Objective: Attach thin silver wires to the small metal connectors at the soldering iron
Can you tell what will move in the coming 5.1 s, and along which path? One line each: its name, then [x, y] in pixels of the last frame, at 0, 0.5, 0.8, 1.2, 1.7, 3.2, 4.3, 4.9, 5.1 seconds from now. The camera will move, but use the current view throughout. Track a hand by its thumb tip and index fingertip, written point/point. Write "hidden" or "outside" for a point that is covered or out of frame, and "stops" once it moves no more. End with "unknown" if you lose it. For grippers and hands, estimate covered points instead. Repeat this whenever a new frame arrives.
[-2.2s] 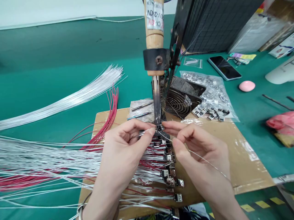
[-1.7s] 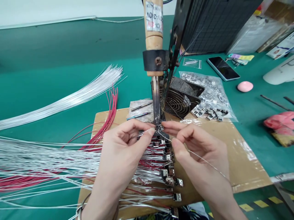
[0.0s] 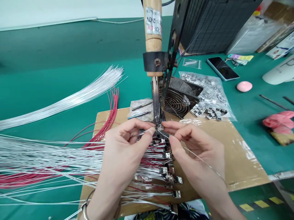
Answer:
thin solder wire: [197, 156] [196, 157] [196, 157] [195, 158] [193, 159] [193, 161] [204, 177] [198, 175] [196, 172]
small metal connector with wires: [160, 128] [160, 129] [159, 128] [159, 129] [159, 129] [158, 131] [159, 141] stops
small metal connector with wires: hidden hidden hidden hidden hidden hidden [168, 162] [165, 161] [164, 158]
left hand: [156, 129]/[156, 130] [156, 130]/[157, 132] [155, 130]/[156, 132] [156, 130]/[156, 131] [156, 131]/[156, 133] [156, 134]/[157, 135] [153, 169]/[161, 175] [159, 160]/[156, 172] [158, 157]/[154, 168]
right hand: [171, 137]/[173, 146] [170, 138]/[172, 146] [170, 138]/[172, 146] [169, 140]/[170, 147] [168, 140]/[169, 146] [169, 140]/[169, 145] [172, 154]/[174, 170] [168, 156]/[168, 170] [168, 154]/[167, 167]

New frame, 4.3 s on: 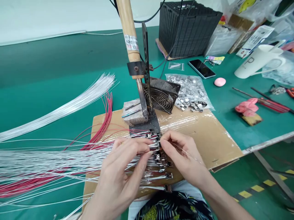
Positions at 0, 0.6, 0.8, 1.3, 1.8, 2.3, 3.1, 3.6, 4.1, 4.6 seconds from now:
thin solder wire: [186, 152] [180, 151] [179, 149] [178, 147] [178, 145] [179, 140] [176, 136] stops
small metal connector with wires: [158, 145] [155, 145] [154, 144] [154, 141] [153, 139] [150, 129] [147, 120] stops
left hand: [146, 153]/[152, 155] [149, 145]/[148, 155] [149, 143]/[146, 152] [149, 141]/[147, 148] [149, 139]/[148, 147] [147, 131]/[144, 136] [145, 121]/[141, 124] stops
right hand: [160, 140]/[163, 152] [157, 141]/[158, 153] [157, 140]/[158, 151] [157, 137]/[157, 148] [156, 136]/[157, 146] [167, 127]/[166, 134] [159, 126]/[161, 133] stops

